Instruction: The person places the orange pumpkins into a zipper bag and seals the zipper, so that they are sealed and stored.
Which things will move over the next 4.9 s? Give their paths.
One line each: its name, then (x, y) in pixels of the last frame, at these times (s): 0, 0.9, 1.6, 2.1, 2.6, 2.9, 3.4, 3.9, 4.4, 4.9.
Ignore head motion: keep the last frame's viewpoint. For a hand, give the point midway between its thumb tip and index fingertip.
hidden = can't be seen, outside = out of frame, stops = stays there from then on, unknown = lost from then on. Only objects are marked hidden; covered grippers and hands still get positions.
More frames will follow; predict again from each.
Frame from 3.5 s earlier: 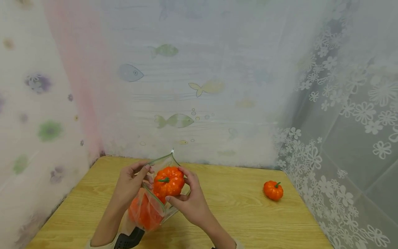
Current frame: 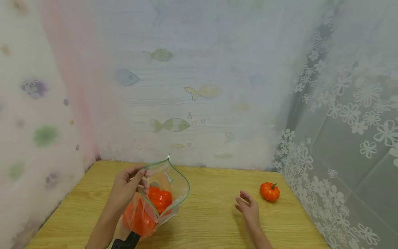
clear zipper bag with green seal: (156, 199) (153, 194) (155, 193) (160, 208) (160, 208) (164, 217) stops
small orange pumpkin: (160, 200) (157, 196) (159, 195) (164, 209) (164, 210) (168, 219) stops
small orange pumpkin: (269, 192) (265, 190) (267, 188) (272, 189) (268, 185) (266, 189) (259, 194) (252, 199) (246, 208) (234, 224)
left hand: (145, 169) (145, 166) (146, 167) (148, 178) (149, 178) (150, 185) stops
right hand: (237, 194) (270, 188) (269, 185) (271, 185) (266, 181) (261, 184) (253, 189) (246, 192) (237, 199) (224, 211)

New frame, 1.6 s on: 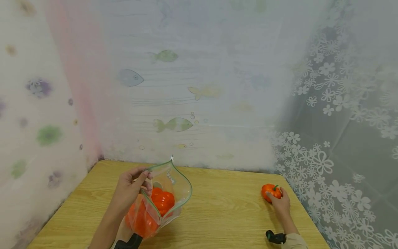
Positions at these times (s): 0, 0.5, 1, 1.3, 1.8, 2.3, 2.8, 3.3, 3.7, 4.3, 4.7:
clear zipper bag with green seal: (159, 199) (164, 214) (164, 214) (168, 224) (168, 224) (167, 224) (167, 224) (167, 223) (168, 227) (168, 230) (167, 234)
small orange pumpkin: (162, 201) (168, 216) (168, 216) (172, 226) (172, 225) (172, 225) (172, 225) (172, 223) (173, 226) (172, 229) hidden
small orange pumpkin: (271, 193) (278, 195) (273, 190) (272, 195) (265, 201) (259, 206) (253, 217) (243, 236) outside (230, 241) (210, 242)
left hand: (149, 171) (151, 184) (152, 184) (154, 191) (153, 192) (152, 192) (152, 192) (152, 192) (153, 194) (155, 196) (156, 196)
right hand: (272, 189) (275, 189) (269, 185) (265, 188) (257, 193) (250, 196) (242, 205) (228, 218) (222, 224) (205, 218) (190, 218)

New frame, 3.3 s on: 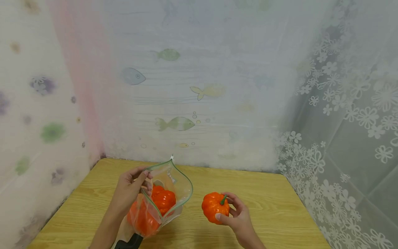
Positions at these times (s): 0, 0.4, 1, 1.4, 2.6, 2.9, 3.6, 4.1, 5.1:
clear zipper bag with green seal: (160, 199) (160, 201) (160, 204) (158, 206) (156, 206) (156, 206) (158, 202) (164, 207) (165, 214)
small orange pumpkin: (164, 199) (164, 201) (163, 203) hidden hidden hidden (169, 203) (171, 210) (169, 221)
small orange pumpkin: (215, 207) (205, 211) (189, 199) (175, 199) (169, 191) (168, 191) (160, 191) (166, 194) (163, 203)
left hand: (149, 171) (150, 173) (151, 174) (152, 174) (152, 175) (152, 175) (151, 172) (161, 178) (166, 182)
right hand: (216, 202) (207, 204) (191, 195) (177, 194) (167, 185) (165, 186) (181, 178) (188, 171) (187, 190)

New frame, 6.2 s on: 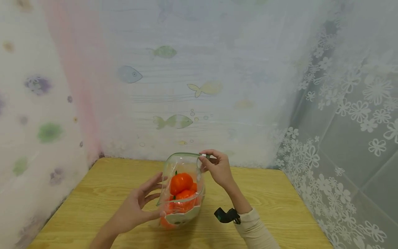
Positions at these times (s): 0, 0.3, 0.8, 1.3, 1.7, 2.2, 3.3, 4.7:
clear zipper bag with green seal: (182, 192) (182, 184) (181, 175) (183, 175) (189, 182) (188, 185) (186, 189) (182, 194)
small orange pumpkin: (185, 201) (186, 194) (190, 195) (189, 191) (196, 201) (195, 203) (193, 205) (192, 209)
small orange pumpkin: (181, 183) (183, 178) (185, 169) (187, 166) (193, 176) (192, 179) (191, 181) (188, 189)
left hand: (162, 188) (163, 181) (152, 155) (151, 144) (159, 153) (158, 158) (151, 162) (204, 156)
right hand: (198, 157) (202, 153) (213, 146) (219, 146) (223, 152) (222, 161) (224, 162) (213, 163)

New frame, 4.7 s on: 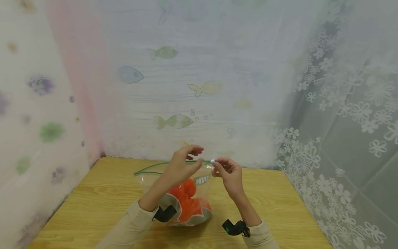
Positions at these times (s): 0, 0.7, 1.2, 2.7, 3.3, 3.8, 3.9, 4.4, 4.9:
left hand: (203, 155) (209, 163) (209, 165) (200, 164) (192, 162) (189, 162) (189, 162) (183, 161) (179, 161)

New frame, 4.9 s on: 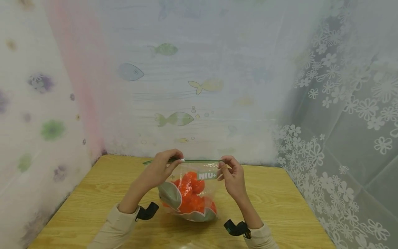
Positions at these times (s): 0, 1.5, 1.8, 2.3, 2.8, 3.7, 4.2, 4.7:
clear zipper bag with green seal: (189, 190) (191, 189) (190, 189) (189, 186) (188, 186) (189, 189) (193, 194) (195, 203)
small orange pumpkin: (195, 203) (197, 203) (197, 203) (195, 201) (193, 201) (196, 205) (200, 213) (201, 224)
small orange pumpkin: (194, 183) (196, 182) (196, 182) (195, 180) (193, 181) (195, 184) (199, 188) (200, 201)
left hand: (182, 162) (168, 160) (163, 160) (153, 155) (152, 152) (153, 158) (152, 156) (160, 163)
right hand: (218, 162) (221, 162) (222, 162) (223, 161) (223, 159) (226, 159) (237, 161) (232, 170)

